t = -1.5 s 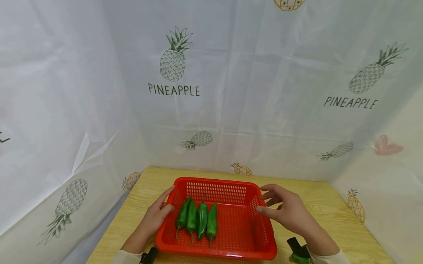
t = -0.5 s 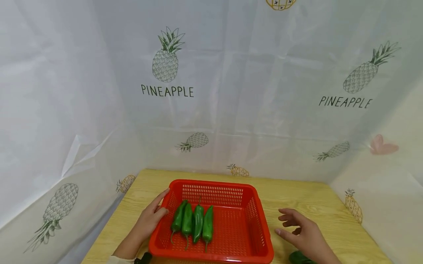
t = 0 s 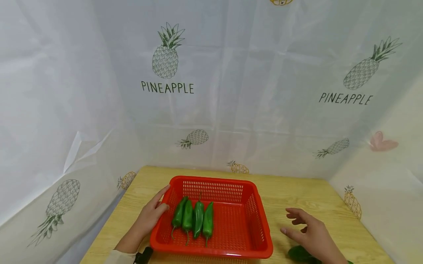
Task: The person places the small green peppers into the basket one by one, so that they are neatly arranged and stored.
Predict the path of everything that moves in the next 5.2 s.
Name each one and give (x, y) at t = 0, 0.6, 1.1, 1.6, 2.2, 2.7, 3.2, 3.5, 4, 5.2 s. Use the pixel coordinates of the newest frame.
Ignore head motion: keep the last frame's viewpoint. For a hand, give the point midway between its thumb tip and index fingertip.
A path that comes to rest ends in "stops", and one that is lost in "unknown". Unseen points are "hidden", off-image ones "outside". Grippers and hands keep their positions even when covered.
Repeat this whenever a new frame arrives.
plump green pepper: (302, 254) (302, 254) (302, 254) (304, 250) (299, 244) (296, 242) (291, 241) (289, 242) (289, 243) (284, 242)
right hand: (287, 222) (303, 228) (312, 234) (312, 244) (306, 240) (299, 236) (294, 238) (293, 237) (290, 237) (284, 237)

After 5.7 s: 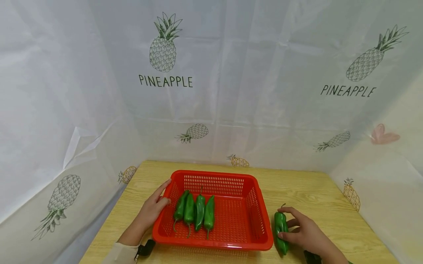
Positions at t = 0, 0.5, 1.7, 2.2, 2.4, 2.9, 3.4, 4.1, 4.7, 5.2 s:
plump green pepper: (281, 232) (279, 229) (282, 220) (280, 204) (270, 199) (242, 189) (221, 195) (215, 203) (217, 209) (217, 212)
right hand: (282, 225) (282, 222) (286, 214) (284, 197) (274, 192) (244, 183) (221, 188) (216, 198) (217, 205) (218, 208)

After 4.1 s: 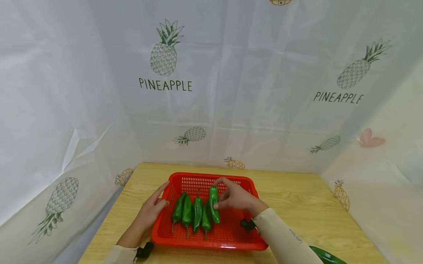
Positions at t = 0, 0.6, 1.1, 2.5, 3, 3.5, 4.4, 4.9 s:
plump green pepper: (214, 205) (216, 210) (216, 213) (216, 217) stops
right hand: (214, 199) (216, 206) (216, 209) (216, 212) (216, 208) (226, 195) (264, 205) (292, 229)

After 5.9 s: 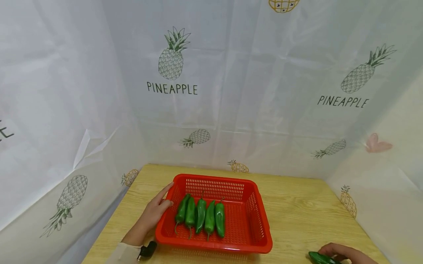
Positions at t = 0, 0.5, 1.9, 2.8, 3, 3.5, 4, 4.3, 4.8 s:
tapered dark green pepper: (324, 259) (324, 259) (318, 258) (315, 258) (315, 259) (317, 259) (314, 258) (304, 255) (290, 242)
right hand: (330, 263) outside outside outside outside outside outside (310, 262) (297, 249)

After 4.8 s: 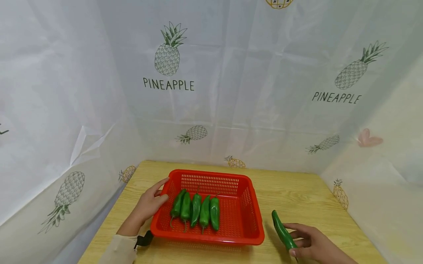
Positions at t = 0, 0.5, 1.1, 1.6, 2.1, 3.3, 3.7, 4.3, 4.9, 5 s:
tapered dark green pepper: (284, 232) (275, 216) (266, 207) (262, 201) (255, 198) (226, 203) (222, 205) (221, 208) stops
right hand: (291, 240) (282, 223) (273, 212) (268, 204) (256, 198) (223, 208) (220, 210) stops

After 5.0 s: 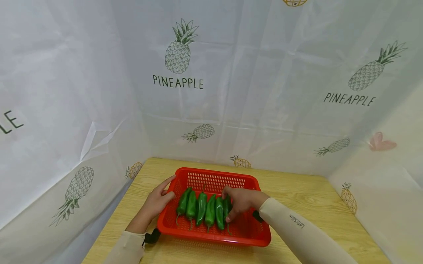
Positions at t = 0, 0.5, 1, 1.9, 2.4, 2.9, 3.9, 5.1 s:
green pepper with thin stem: hidden hidden hidden hidden hidden hidden (270, 213) (273, 223)
right hand: (226, 213) (227, 212) (235, 206) (275, 209) (274, 209) (266, 215) (260, 219) (273, 218)

